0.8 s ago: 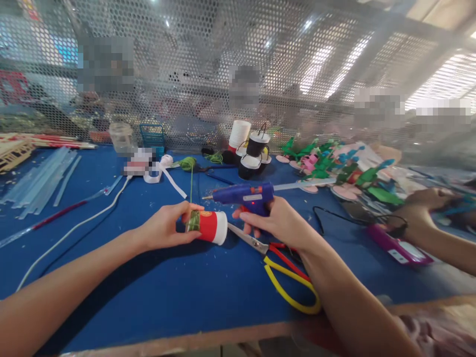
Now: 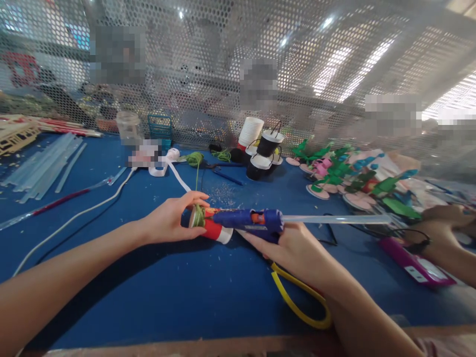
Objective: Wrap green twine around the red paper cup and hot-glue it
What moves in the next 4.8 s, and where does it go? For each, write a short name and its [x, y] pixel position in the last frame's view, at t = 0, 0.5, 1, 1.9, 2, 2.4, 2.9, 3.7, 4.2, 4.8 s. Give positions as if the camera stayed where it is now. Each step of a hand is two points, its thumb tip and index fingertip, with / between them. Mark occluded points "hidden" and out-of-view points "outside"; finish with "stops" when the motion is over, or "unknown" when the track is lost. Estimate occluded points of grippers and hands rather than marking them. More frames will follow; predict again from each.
red paper cup: [211, 227] [211, 228] [213, 228] [213, 227] [213, 227] [212, 222] [212, 222] [214, 228] [209, 214] [208, 216]
blue hot glue gun: [251, 220] [251, 227] [252, 220] [252, 219] [252, 220] [249, 228] [249, 229] [252, 217] [265, 191] [247, 190]
left hand: [204, 229]/[209, 199] [204, 231]/[211, 200] [202, 232]/[213, 203] [202, 232]/[214, 206] [202, 232]/[214, 206] [202, 231]/[212, 205] [203, 232]/[211, 197] [202, 234]/[213, 206] [199, 223]/[206, 190] [197, 225]/[206, 192]
right hand: [245, 232]/[246, 234] [248, 235]/[247, 240] [248, 233]/[242, 231] [248, 232]/[243, 229] [248, 232]/[243, 230] [247, 235]/[251, 243] [247, 236]/[255, 250] [246, 229]/[243, 232] [254, 204]/[260, 208] [243, 189]/[254, 196]

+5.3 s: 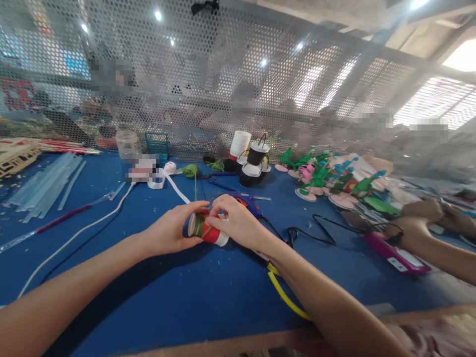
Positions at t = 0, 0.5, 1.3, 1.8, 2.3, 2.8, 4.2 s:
red paper cup: [209, 230] [213, 233] [220, 237] [221, 238] [220, 238] [220, 240] [210, 205]
left hand: [200, 238]/[209, 205] [204, 241]/[211, 198] [207, 246]/[219, 204] [212, 253]/[218, 203] [211, 252]/[219, 208] [207, 252]/[221, 218] [205, 211]/[200, 206]
right hand: [209, 217]/[213, 219] [213, 213]/[209, 207] [212, 213]/[211, 209] [210, 214]/[210, 211] [210, 214]/[210, 211] [212, 215]/[210, 211] [205, 219]/[213, 188]

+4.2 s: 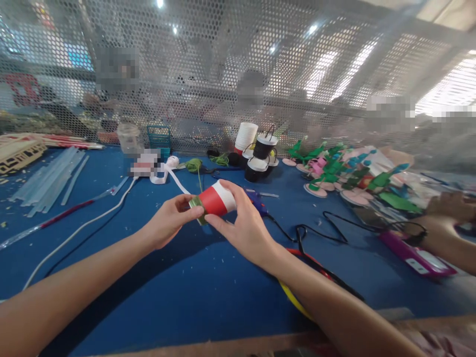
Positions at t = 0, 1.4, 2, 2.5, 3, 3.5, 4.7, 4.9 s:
red paper cup: [213, 201] [208, 198] [210, 203] [200, 198] [211, 213] [209, 219] [212, 209] [212, 213]
left hand: [208, 208]/[203, 202] [208, 219]/[198, 192] [205, 226]/[199, 196] [197, 216]/[188, 190] [203, 236]/[204, 207] [205, 253]/[208, 202] [202, 224]/[204, 193] [202, 224]/[205, 201]
right hand: [208, 215]/[216, 183] [203, 221]/[209, 229] [202, 226]/[208, 235] [226, 190]/[233, 211] [216, 204]/[220, 214] [217, 215]/[219, 222] [222, 203]/[223, 212] [234, 190]/[237, 202]

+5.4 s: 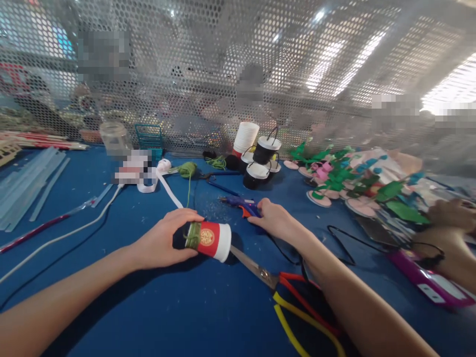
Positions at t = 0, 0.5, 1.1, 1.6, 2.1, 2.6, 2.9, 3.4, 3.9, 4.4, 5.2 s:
blue hot glue gun: [245, 206] [251, 187] [245, 228] [243, 230] [245, 235] [248, 229] [249, 228] [248, 230] [247, 238] [250, 227] [251, 228]
left hand: [193, 249]/[203, 221] [188, 247]/[198, 217] [191, 242]/[199, 217] [191, 242]/[199, 217] [189, 242]/[200, 209] [189, 240]/[200, 210] [190, 239]/[201, 210] [190, 242]/[200, 206] [190, 244]/[199, 207] [190, 243]/[203, 211] [190, 243]/[203, 212]
right hand: [249, 217]/[253, 212] [251, 207]/[252, 204] [233, 239]/[226, 233] [234, 241]/[231, 238] [235, 244]/[234, 243] [237, 241]/[235, 237] [237, 240]/[233, 235] [238, 242]/[238, 240] [238, 249]/[235, 246] [238, 239]/[234, 233] [239, 240]/[233, 233]

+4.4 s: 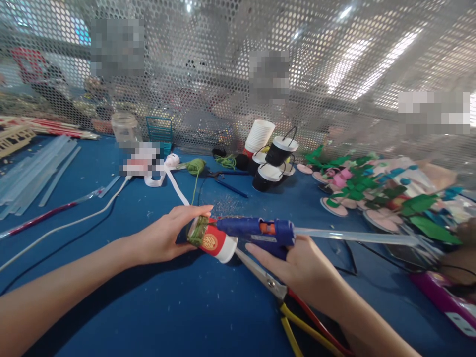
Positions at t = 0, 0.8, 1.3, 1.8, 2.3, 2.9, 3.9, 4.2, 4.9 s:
red paper cup: [213, 240] [213, 241] [211, 230] [212, 230] [209, 232] [220, 230] [198, 228] [215, 233] [223, 242]
blue hot glue gun: [260, 231] [262, 232] [270, 199] [254, 204] [271, 210] stops
left hand: [195, 241]/[211, 210] [195, 242]/[211, 211] [195, 240]/[206, 202] [197, 242]/[205, 202] [199, 245]/[207, 204] [205, 244]/[193, 190] [205, 241]/[201, 192] [206, 237]/[202, 196] [209, 253]/[215, 219]
right hand: [247, 243]/[243, 235] [248, 243]/[241, 236] [264, 207]/[267, 215] [257, 203]/[258, 204] [196, 245]/[199, 217] [220, 247]/[221, 212] [198, 222]/[199, 231] [218, 207]/[223, 212] [221, 210]/[215, 207]

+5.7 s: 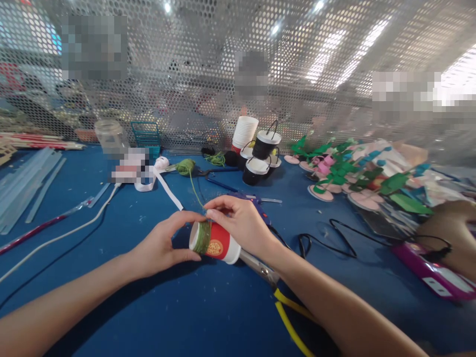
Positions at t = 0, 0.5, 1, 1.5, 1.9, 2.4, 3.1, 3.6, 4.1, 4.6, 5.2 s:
red paper cup: [216, 242] [217, 244] [217, 246] [215, 247] [207, 235] [204, 226] [208, 231] [210, 244] [207, 239] stops
scissors with red and yellow handles: [278, 287] [278, 287] [278, 287] [278, 287] [278, 287] [279, 290] [285, 254] stops
left hand: [201, 255]/[204, 221] [203, 258]/[209, 225] [200, 257]/[211, 226] [198, 257]/[209, 230] [196, 252]/[200, 218] [195, 241]/[195, 213] [195, 246]/[198, 216] [198, 272]/[209, 228] [200, 262]/[202, 224] [192, 256]/[203, 228] [190, 253]/[203, 227]
right hand: [209, 212]/[204, 209] [207, 215]/[202, 214] [207, 216]/[202, 214] [207, 212]/[204, 211] [207, 243]/[204, 220] [255, 270]/[253, 262] [236, 233]/[234, 213] [210, 265]/[204, 231] [205, 260]/[203, 228] [252, 194]/[257, 199] [251, 202]/[256, 211]

